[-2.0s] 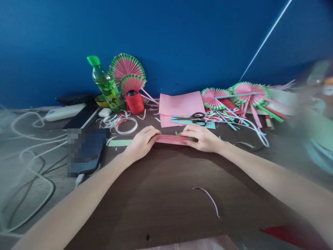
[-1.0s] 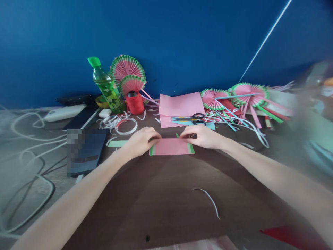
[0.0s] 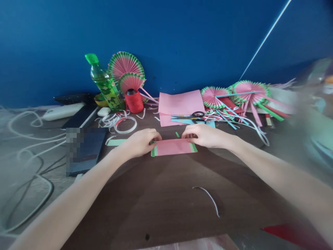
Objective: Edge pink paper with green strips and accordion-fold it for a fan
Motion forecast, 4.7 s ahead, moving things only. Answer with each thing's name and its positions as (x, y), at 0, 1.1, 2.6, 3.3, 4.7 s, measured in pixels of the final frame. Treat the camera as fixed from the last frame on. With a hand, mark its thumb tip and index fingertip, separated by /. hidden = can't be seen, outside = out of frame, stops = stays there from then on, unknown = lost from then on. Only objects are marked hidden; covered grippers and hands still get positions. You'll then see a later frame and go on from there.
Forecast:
left hand: (156, 142)/(159, 142) (156, 149)/(160, 150) (165, 145)/(163, 147) (162, 139)/(165, 134) (165, 142)/(165, 144)
right hand: (187, 139)/(183, 141) (188, 145)/(183, 146) (187, 141)/(185, 144) (180, 134)/(177, 136) (188, 140)/(185, 142)

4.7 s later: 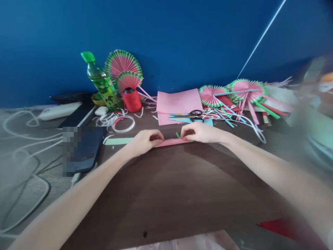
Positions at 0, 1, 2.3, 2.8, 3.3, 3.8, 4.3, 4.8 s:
left hand: (162, 141)/(163, 143) (160, 142)/(162, 144) (158, 142)/(169, 143) (158, 138)/(163, 138) (156, 134)/(159, 137) (159, 137)/(162, 137) (157, 140)/(162, 139) (151, 141)/(160, 139)
right hand: (185, 139)/(183, 141) (185, 139)/(182, 140) (188, 140)/(176, 142) (183, 131)/(176, 134) (186, 124)/(177, 125) (181, 133)/(176, 134) (184, 136)/(179, 138) (189, 137)/(181, 139)

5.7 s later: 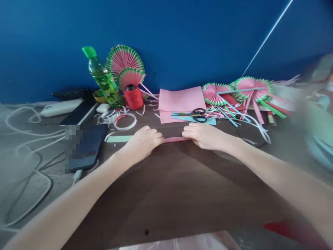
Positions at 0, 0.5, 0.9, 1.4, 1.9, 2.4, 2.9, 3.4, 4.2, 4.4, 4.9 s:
pleated pink paper with green edges: (173, 140) (172, 140) (174, 139) (175, 139) (171, 138) (171, 130) (171, 128) (166, 121) (149, 108) (152, 106) (170, 93)
flat pink paper sheet: (181, 99) (181, 99) (181, 99) (181, 99) (181, 99) (181, 99) (181, 99) (181, 99) (177, 76) (206, 48) (206, 51)
left hand: (153, 141)/(160, 144) (154, 148)/(159, 146) (161, 149)/(166, 141) (158, 150)/(166, 139) (164, 141)/(161, 141) (156, 131)/(158, 136) (157, 132)/(161, 136) (156, 128)/(157, 135) (144, 122)/(148, 123) (146, 121)/(150, 119) (163, 99)/(166, 88)
right hand: (194, 137)/(188, 142) (194, 143)/(185, 143) (192, 146)/(173, 139) (193, 144)/(181, 138) (182, 133)/(179, 136) (183, 121)/(179, 124) (184, 123)/(181, 123) (184, 122)/(183, 116) (180, 80)/(179, 64) (210, 54)/(217, 18) (211, 77)/(212, 37)

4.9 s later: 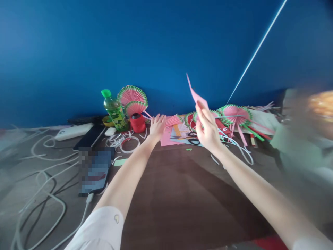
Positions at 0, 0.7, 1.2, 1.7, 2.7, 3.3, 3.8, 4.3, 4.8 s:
flat pink paper sheet: (197, 97) (173, 166) (166, 175) (168, 172) (171, 168) stops
left hand: (165, 126)/(167, 116) (152, 169)/(157, 160) (142, 173)/(153, 163) (144, 172)/(154, 162) (145, 163)/(143, 152) (150, 171)/(153, 156) (156, 165)/(156, 150) (156, 166)/(153, 151) (156, 167)/(152, 151)
right hand: (201, 120)/(198, 101) (168, 202)/(157, 202) (190, 160)/(182, 153) (212, 152)/(208, 153) (178, 164)/(171, 153) (176, 164)/(171, 152) stops

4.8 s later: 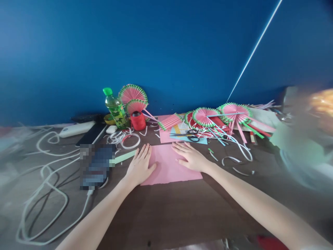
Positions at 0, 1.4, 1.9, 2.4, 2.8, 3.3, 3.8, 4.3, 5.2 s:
black-handled scissors: (186, 135) (186, 135) (186, 135) (186, 135) (186, 135) (185, 135) (187, 135) (189, 124) (190, 128)
light blue paper stack: (188, 138) (188, 138) (188, 138) (188, 138) (188, 138) (181, 133) (182, 132) (186, 125) (188, 133)
left hand: (155, 163)/(151, 148) (159, 166)/(159, 149) (158, 166)/(160, 151) (158, 166)/(160, 152) (159, 166)/(160, 152) (158, 166)/(159, 152) (159, 162)/(165, 149) (174, 141)/(178, 136) (171, 133)/(173, 131)
right hand: (176, 160)/(171, 147) (174, 163)/(170, 147) (175, 162)/(172, 152) (176, 159)/(173, 152) (185, 143)/(178, 141) (186, 140)/(182, 136) (189, 140)/(185, 136) (192, 125)/(191, 126) (191, 132)/(188, 131)

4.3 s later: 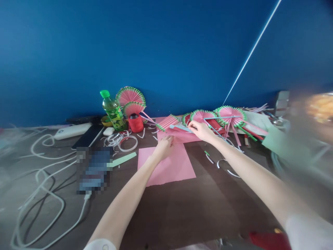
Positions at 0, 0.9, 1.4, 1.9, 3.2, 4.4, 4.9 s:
black-handled scissors: (186, 127) (188, 132) (192, 129) (189, 129) (187, 134) hidden hidden
light blue paper stack: (183, 128) (185, 137) (188, 138) (188, 134) (185, 138) (186, 134) (179, 132)
left hand: (172, 144)/(176, 139) (169, 137)/(171, 134) (175, 142)/(178, 137) unknown
right hand: (190, 128)/(189, 129) (188, 136)/(186, 135) (195, 131)/(190, 129) (195, 131)/(191, 129) (187, 138)/(184, 135) (194, 131)/(181, 129) (191, 131)/(182, 130)

